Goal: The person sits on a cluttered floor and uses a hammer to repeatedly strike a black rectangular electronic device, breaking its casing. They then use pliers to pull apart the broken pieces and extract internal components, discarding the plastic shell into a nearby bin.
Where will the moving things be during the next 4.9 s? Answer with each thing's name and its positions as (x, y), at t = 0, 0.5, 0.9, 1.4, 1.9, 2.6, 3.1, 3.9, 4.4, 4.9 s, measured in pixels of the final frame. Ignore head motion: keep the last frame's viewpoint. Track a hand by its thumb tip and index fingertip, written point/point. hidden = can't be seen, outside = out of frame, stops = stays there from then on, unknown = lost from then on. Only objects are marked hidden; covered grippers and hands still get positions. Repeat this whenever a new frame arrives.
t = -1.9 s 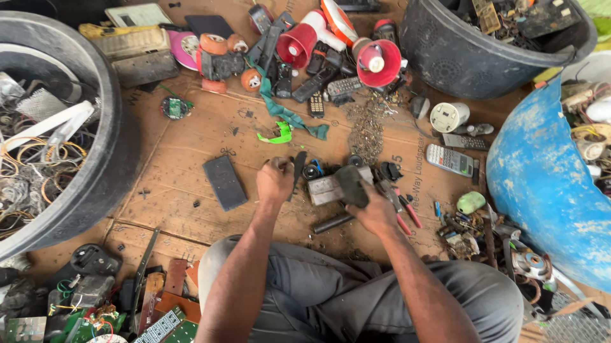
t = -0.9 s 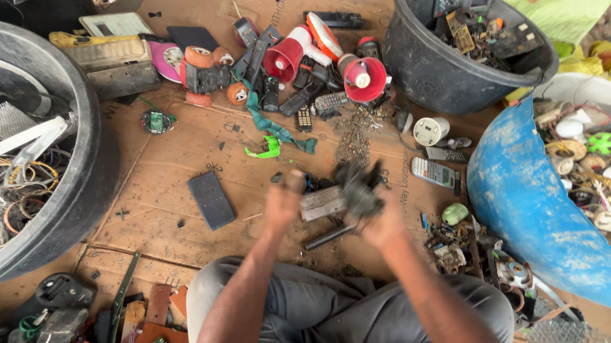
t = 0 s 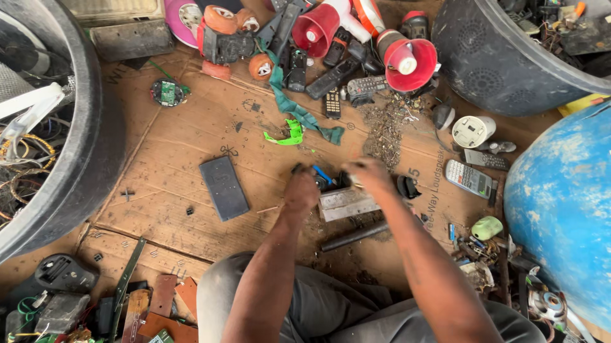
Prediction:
small black part with blue battery: (324, 176) (318, 182) (357, 185) (491, 273) (491, 273) (491, 273) (491, 273) (491, 273) hidden hidden
curved black plastic fragment: (408, 187) (408, 187) (408, 187) (408, 187) (398, 170) (348, 172) hidden hidden hidden hidden
bright green plastic piece: (287, 135) (287, 135) (287, 135) (287, 135) (287, 135) (287, 135) (287, 135) (287, 135) (287, 135) (334, 151)
left hand: (312, 179)/(314, 171) (309, 186)/(309, 176) (336, 179)/(334, 173) (340, 179)/(337, 176) (329, 165)/(324, 168) (311, 148)/(315, 155) (312, 154)/(318, 167) (319, 166)/(319, 173) (295, 149)/(291, 150) (323, 167)/(320, 158)
right hand: (346, 169)/(352, 165) (324, 178)/(323, 175) (353, 203)/(350, 186) (481, 233)/(484, 231) (386, 175)/(396, 162) (343, 170)/(342, 163) (391, 179)/(381, 175) (354, 228)/(364, 226) (423, 212)/(427, 207) (365, 224)/(370, 201)

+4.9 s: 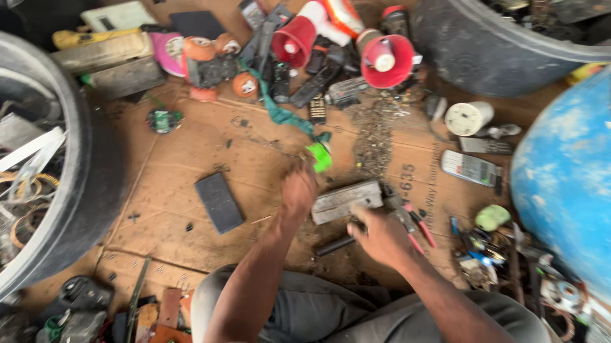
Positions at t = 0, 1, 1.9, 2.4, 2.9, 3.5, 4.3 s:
bright green plastic piece: (318, 157) (352, 235) (317, 204) (314, 193) (298, 187) (315, 196) (317, 196)
red-handled pliers: (409, 218) (409, 218) (418, 233) (436, 179) (355, 227) (333, 232) (332, 229)
left hand: (309, 175)/(307, 166) (342, 236)/(335, 221) (314, 205)/(313, 206) (313, 199)/(313, 200) (296, 196)/(302, 190) (314, 212)/(314, 212) (316, 214)/(316, 217)
right hand: (347, 227)/(352, 204) (354, 250)/(360, 214) (410, 246)/(423, 241) (445, 198)/(442, 195) (368, 267)/(360, 244) (356, 273)/(336, 254) (335, 256)/(328, 257)

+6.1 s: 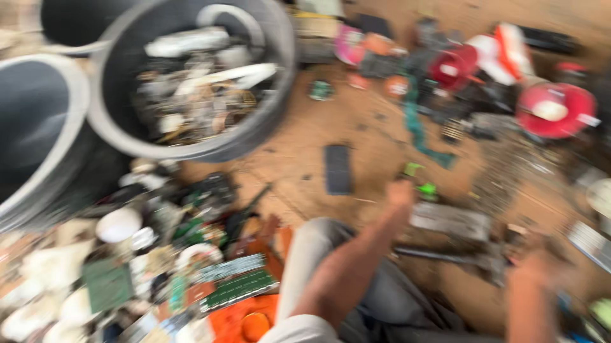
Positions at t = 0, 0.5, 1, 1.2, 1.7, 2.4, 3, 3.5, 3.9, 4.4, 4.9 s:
bright green plastic piece: (422, 185) (426, 186) (416, 184) (458, 186) (554, 167) outside stops
rectangular metal block: (451, 221) (451, 221) (451, 221) (451, 221) (451, 221) (451, 221) (451, 221) (470, 223) stops
gray remote control: (495, 125) (495, 125) (495, 125) (495, 125) (495, 125) (495, 125) (495, 125) (495, 125) (494, 135) (514, 177) (469, 196)
black headlamp: hidden hidden hidden hidden hidden hidden hidden hidden hidden (498, 99) (577, 166)
teal fabric strap: (415, 129) (415, 129) (415, 129) (415, 129) (415, 129) (415, 129) (415, 129) (415, 129) (415, 129) (442, 115) (467, 123)
left hand: (414, 185)/(413, 192) (373, 158)/(371, 155) (410, 157)/(409, 154) (415, 155)/(413, 151) (424, 161)/(423, 158) (413, 183)/(410, 180) (445, 188)/(442, 187) (465, 201)/(461, 191) (461, 197)/(455, 190) (465, 191)/(460, 178) (486, 223)/(484, 220)
right hand: (540, 212)/(539, 205) (432, 204)/(435, 198) (425, 192)/(430, 188) (493, 191)/(492, 184) (480, 248)/(481, 232) (441, 263)/(446, 246) (461, 262)/(456, 263) (527, 173)/(540, 160) (500, 134)/(498, 122) (503, 183)/(514, 164) (473, 245)/(492, 229)

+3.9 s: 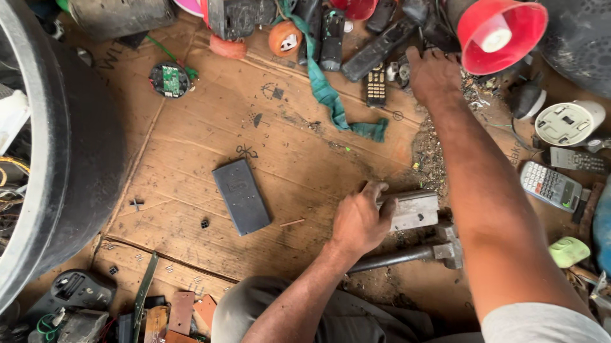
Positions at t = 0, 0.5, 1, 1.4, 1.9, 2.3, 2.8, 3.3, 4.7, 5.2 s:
hammer: (409, 255) (409, 255) (409, 255) (409, 255) (417, 229) (403, 201) (390, 185) (393, 195) (420, 233) (420, 233)
rectangular metal block: (403, 211) (406, 216) (406, 216) (406, 216) (406, 216) (393, 191) (375, 180) (365, 183) stops
gray remote control: (409, 71) (451, 162) (402, 200) (461, 207) (469, 253) (464, 243) (460, 229) (503, 218) (386, 228) (561, 277)
teal fabric strap: (327, 95) (335, 100) (339, 89) stops
left hand: (390, 200)/(382, 186) (395, 198)/(385, 177) (427, 234)/(422, 218) (404, 232)/(393, 221) (385, 246)/(384, 217) (372, 207)/(369, 190) (357, 200)/(350, 182) (366, 215)/(359, 215) (360, 185)/(395, 196) (344, 177)/(364, 175)
right hand: (415, 70)/(410, 53) (438, 175)/(449, 149) (418, 267)/(434, 234) (446, 258)/(458, 257) (459, 276)/(455, 274) (450, 267)/(450, 264) (448, 265)/(472, 248) (455, 257)/(467, 246) (379, 284)/(395, 251) (465, 257)/(469, 250)

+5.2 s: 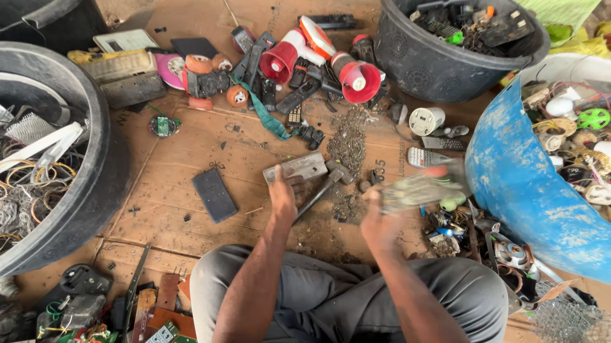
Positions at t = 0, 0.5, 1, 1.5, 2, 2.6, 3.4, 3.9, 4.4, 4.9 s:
gray remote control: (418, 191) (325, 183) (327, 185) (306, 202) (302, 192) (302, 183) (489, 8) (480, 9) (471, 10) (462, 11)
black remote back cover: hidden hidden (336, 185) (349, 184) (352, 185) (314, 189) (479, 9) hidden hidden hidden
long green circuit board: hidden hidden (329, 171) (343, 179) (316, 194) (150, 297) (172, 310) stops
black headlamp: (309, 135) (309, 135) (309, 135) (309, 135) (309, 135) (309, 135) (309, 135) (262, 108) (270, 146) (290, 161)
left hand: (278, 166)/(296, 169) (329, 182)/(324, 178) (325, 180)/(315, 179) (318, 179)/(314, 183) (313, 184)/(311, 180) (133, 291)/(133, 263) (281, 177)/(276, 171) (273, 165)/(267, 163) (299, 176)/(288, 163) (294, 182)/(282, 161)
right hand: (361, 194)/(367, 194) (323, 220)/(339, 203) (341, 196)/(332, 198) (352, 189)/(344, 191) (358, 188)/(349, 192) (313, 207)/(306, 203) (385, 93)/(391, 90) (304, 148)/(308, 127) (323, 180)/(330, 160) (319, 194)/(327, 207)

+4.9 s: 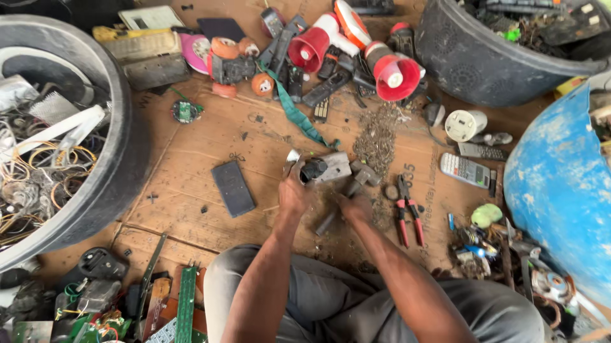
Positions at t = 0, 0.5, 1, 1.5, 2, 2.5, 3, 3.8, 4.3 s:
hammer: (346, 195) (356, 189) (329, 168) (321, 166) (348, 168) (365, 199) (355, 242) stops
black headlamp: (311, 170) (306, 163) (306, 170) (305, 168) (310, 166) (300, 159) (340, 181) (325, 188) (311, 182)
lavender battery: hidden hidden hidden hidden hidden (315, 162) (355, 190) (358, 221) (434, 206)
left hand: (311, 182)/(301, 160) (308, 175)/(295, 156) (311, 179)/(298, 157) (311, 180)/(298, 158) (311, 181)/(300, 159) (305, 170)/(297, 153) (334, 195)/(337, 171) (331, 186)/(323, 181) (307, 165)/(310, 167)
right hand: (337, 194)/(344, 208) (348, 182)/(350, 186) (332, 187)/(346, 172) (339, 177)/(345, 178) (340, 181)/(351, 181) (362, 204)/(366, 205) (363, 196)/(361, 195) (342, 219)/(347, 217) (423, 220)/(426, 202)

